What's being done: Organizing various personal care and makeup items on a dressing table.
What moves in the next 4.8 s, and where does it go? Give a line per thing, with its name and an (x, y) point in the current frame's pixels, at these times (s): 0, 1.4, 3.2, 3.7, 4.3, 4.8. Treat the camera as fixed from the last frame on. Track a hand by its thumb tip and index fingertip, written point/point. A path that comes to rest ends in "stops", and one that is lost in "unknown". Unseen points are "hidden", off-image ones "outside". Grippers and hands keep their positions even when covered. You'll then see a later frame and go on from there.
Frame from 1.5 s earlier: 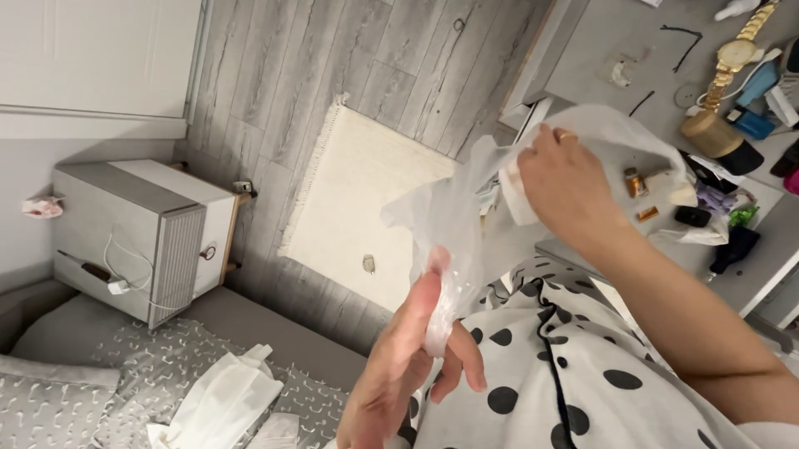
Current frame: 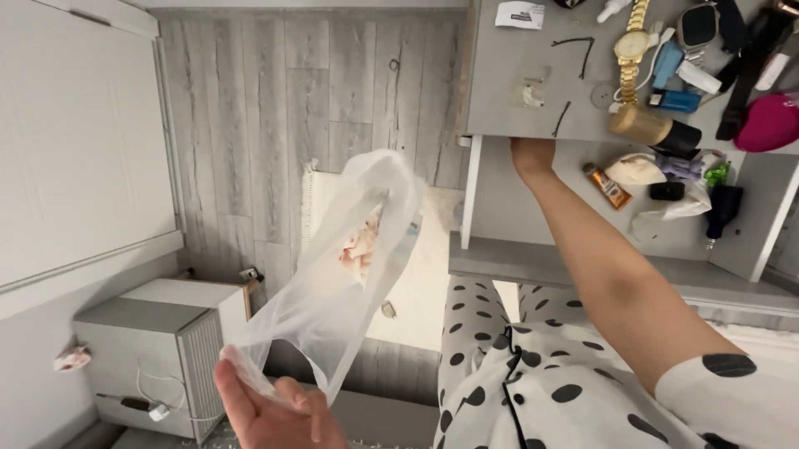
translucent white plastic bag: (350, 268) (398, 226) (424, 246) (435, 240) (448, 233) (422, 245)
red-stained crumpled tissue: (362, 247) (406, 199) (443, 213) (456, 204) (472, 194) (452, 224)
wad of white and cream wipes: (649, 187) (649, 187) (672, 215) (769, 211) (490, 241) (506, 192)
left hand: (253, 424)/(221, 365) (245, 378)/(266, 282) (250, 292)/(298, 257) unknown
right hand: (516, 128)/(519, 122) (545, 75)/(548, 69) (689, 213)/(728, 186) (797, 214)/outside (564, 264)/(550, 232) (656, 185)/(655, 182)

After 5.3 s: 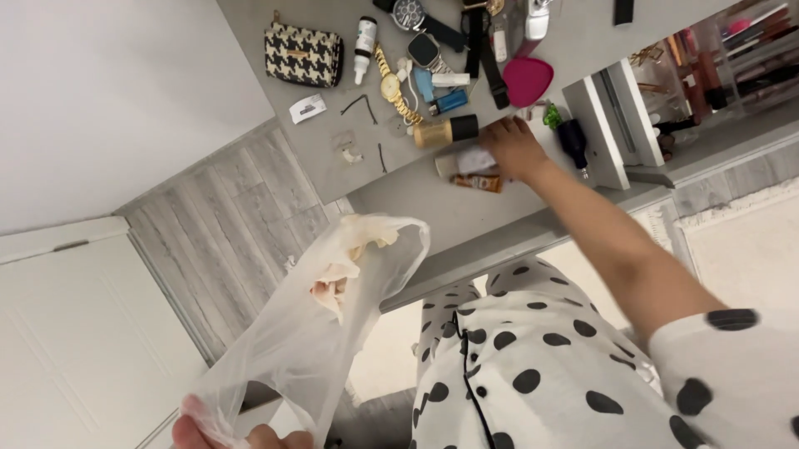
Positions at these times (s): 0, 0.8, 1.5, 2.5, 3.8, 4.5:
translucent white plastic bag: (312, 324) (316, 333) (334, 333) (328, 323) (322, 327) (329, 329)
wad of white and cream wipes: (366, 237) (365, 249) (399, 249) (393, 251) (384, 245) (389, 240)
black comb with paper packaging: (472, 161) (502, 184) (350, 294) (340, 301) (343, 297) (350, 289)
purple hair clips: (513, 148) (513, 148) (513, 148) (525, 188) (319, 323) (327, 322)
small orange tube: (478, 182) (478, 182) (478, 182) (478, 182) (509, 167) hidden
dark blue bottle: (573, 141) (573, 141) (573, 141) (573, 141) (573, 141) (450, 251)
left hand: (189, 423)/(220, 375) (215, 412)/(234, 393) (232, 415)/(249, 362) (205, 431)/(201, 384) (219, 408)/(238, 387) (246, 412)/(248, 362)
right hand: (496, 160)/(486, 133) (520, 203)/(507, 181) (356, 315)/(331, 308) (542, 191)/(528, 177) (516, 176)/(520, 158) (469, 276)/(440, 239)

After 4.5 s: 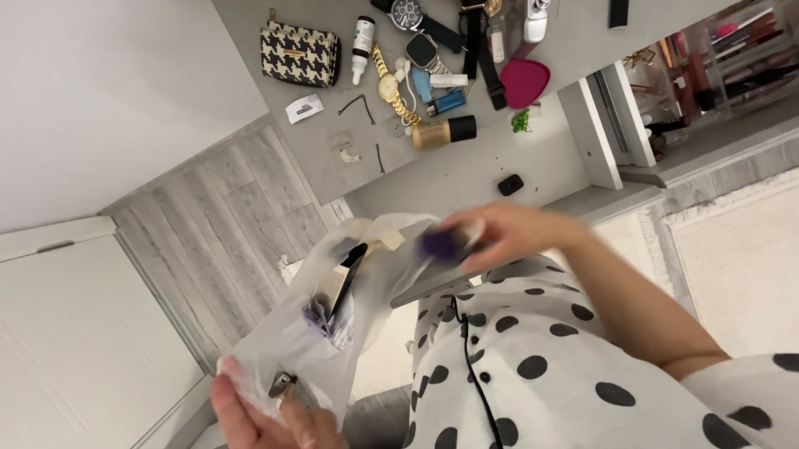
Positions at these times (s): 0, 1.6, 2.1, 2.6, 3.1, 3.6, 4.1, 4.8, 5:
translucent white plastic bag: (322, 324) hidden (320, 304) (316, 309) (312, 317) (311, 321) (307, 325) (323, 322) (316, 319)
wad of white and cream wipes: (382, 233) hidden (359, 212) (356, 218) (351, 226) (345, 228) (348, 230) (360, 232) (359, 229)
black comb with paper packaging: (343, 284) hidden (331, 249) (329, 254) (325, 260) (321, 264) (321, 267) (333, 265) (330, 263)
small orange tube: hidden hidden (313, 287) (307, 286) (299, 286) (296, 289) (293, 294) (301, 302) (301, 298)
dark blue bottle: (443, 243) hidden (333, 302) hidden hidden hidden hidden (314, 333) (312, 325)
green hair clip: (521, 121) (514, 129) (443, 219) (379, 266) (309, 317) (302, 322) (285, 337) (288, 346) (290, 336)
small black rounded case: (509, 185) hidden hidden hidden (289, 293) (275, 298) (259, 316) (271, 323) (272, 312)
right hand: (462, 269)/(434, 232) (509, 142)/(524, 112) (444, 228)/(437, 217) (425, 233)/(421, 229) (506, 171)/(502, 150) (500, 168)/(502, 165) (505, 166)/(501, 162) (432, 210)/(425, 206) (519, 165)/(517, 153)

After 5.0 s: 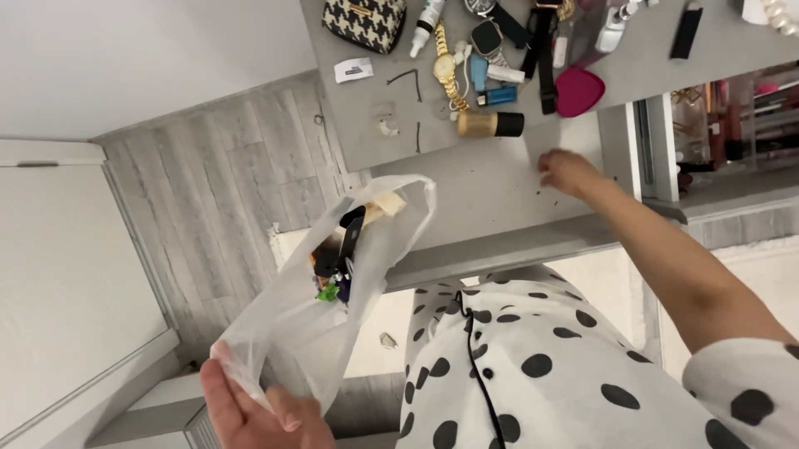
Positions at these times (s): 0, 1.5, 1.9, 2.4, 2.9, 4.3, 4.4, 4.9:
translucent white plastic bag: (325, 287) (476, 245) (525, 208) (516, 192) (524, 202) (525, 194) stops
wad of white and cream wipes: (386, 205) (558, 207) (571, 181) (572, 185) (573, 188) (585, 190) stops
black comb with paper packaging: (350, 233) (496, 223) (518, 193) (528, 193) (510, 170) hidden hidden hidden
green hair clip: (327, 292) hidden (475, 184) hidden hidden hidden hidden hidden
beige makeup sponge: hidden outside outside outside hidden outside outside (507, 131)
right hand: (541, 179)/(541, 167) (567, 237)/(592, 221) (589, 215)/(596, 202) (553, 228)/(542, 182) (534, 213)/(531, 211) outside outside outside

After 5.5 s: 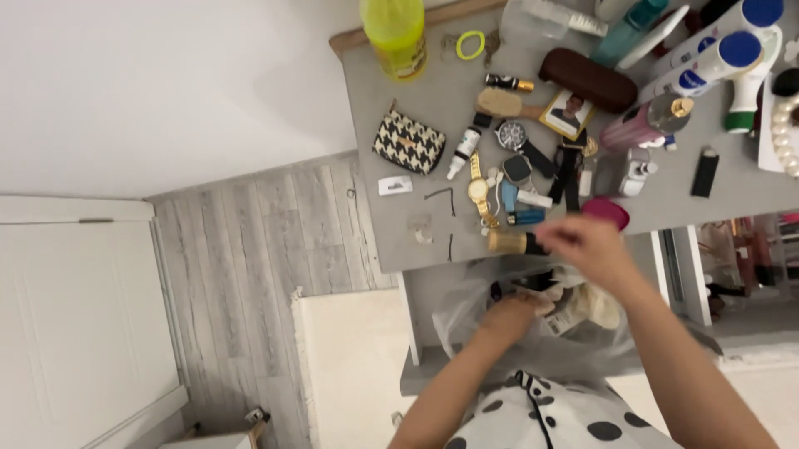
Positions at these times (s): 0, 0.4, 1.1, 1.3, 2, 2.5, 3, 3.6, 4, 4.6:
beige makeup sponge: (539, 303) (523, 307) (505, 312) stops
small black cap: (482, 120) (502, 187) (537, 303) (543, 307) hidden hidden hidden hidden hidden hidden
small pale hair clip: hidden hidden hidden hidden hidden (501, 198) (554, 279) (705, 338) (739, 267) hidden
left hand: (533, 311)/(541, 303) (517, 334)/(521, 304) (502, 317)/(508, 305) (486, 285)/(489, 279) (472, 171)/(467, 167) (494, 192)/(502, 191) (553, 285)/(554, 263) (643, 342)/(651, 328) (693, 324)/(688, 308) (671, 330)/(661, 313)
right hand: (547, 237)/(543, 226) (487, 143)/(470, 124) (546, 311)/(541, 290) (542, 323)/(542, 300) (547, 306)/(550, 291) (558, 289)/(558, 270) (563, 289)/(561, 272) (713, 349)/(723, 328) (760, 275)/(757, 267) (699, 239)/(703, 231)

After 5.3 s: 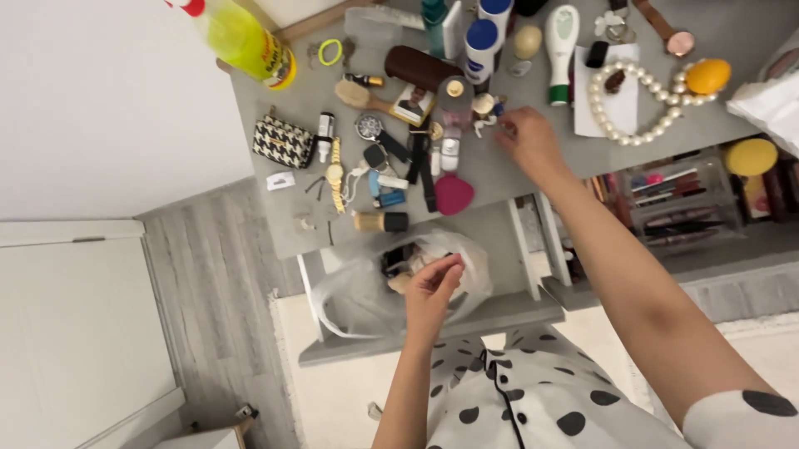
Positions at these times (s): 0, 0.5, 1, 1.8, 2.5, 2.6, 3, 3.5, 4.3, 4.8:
small blue and white tube: (498, 111) (510, 109) hidden hidden (519, 107) stops
gold bottle cap: (483, 104) (483, 104) (473, 100) (433, 69) (390, 78) (410, 108) (578, 142) (526, 147) (538, 148) (538, 148)
pink body mist bottle: (454, 104) (454, 104) (454, 104) (451, 92) (463, 123) (478, 154) (559, 170) (515, 158) (525, 155) (525, 155)
left hand: (458, 270)/(459, 257) (423, 258)/(425, 247) (423, 247)/(426, 237) (470, 106)/(448, 66) (439, 125)/(432, 75) (451, 155)/(449, 97) (459, 212)/(446, 174) (444, 205)/(427, 185) (472, 190)/(450, 165) (422, 164)/(408, 153)
right hand: (498, 136)/(503, 121) (510, 119)/(518, 104) (479, 120)/(489, 98) (461, 91)/(451, 63) (517, 143)/(522, 92) (519, 183)/(511, 138) (513, 186)/(553, 158) (485, 180)/(519, 151) (499, 233)/(540, 201) (426, 182)/(425, 167)

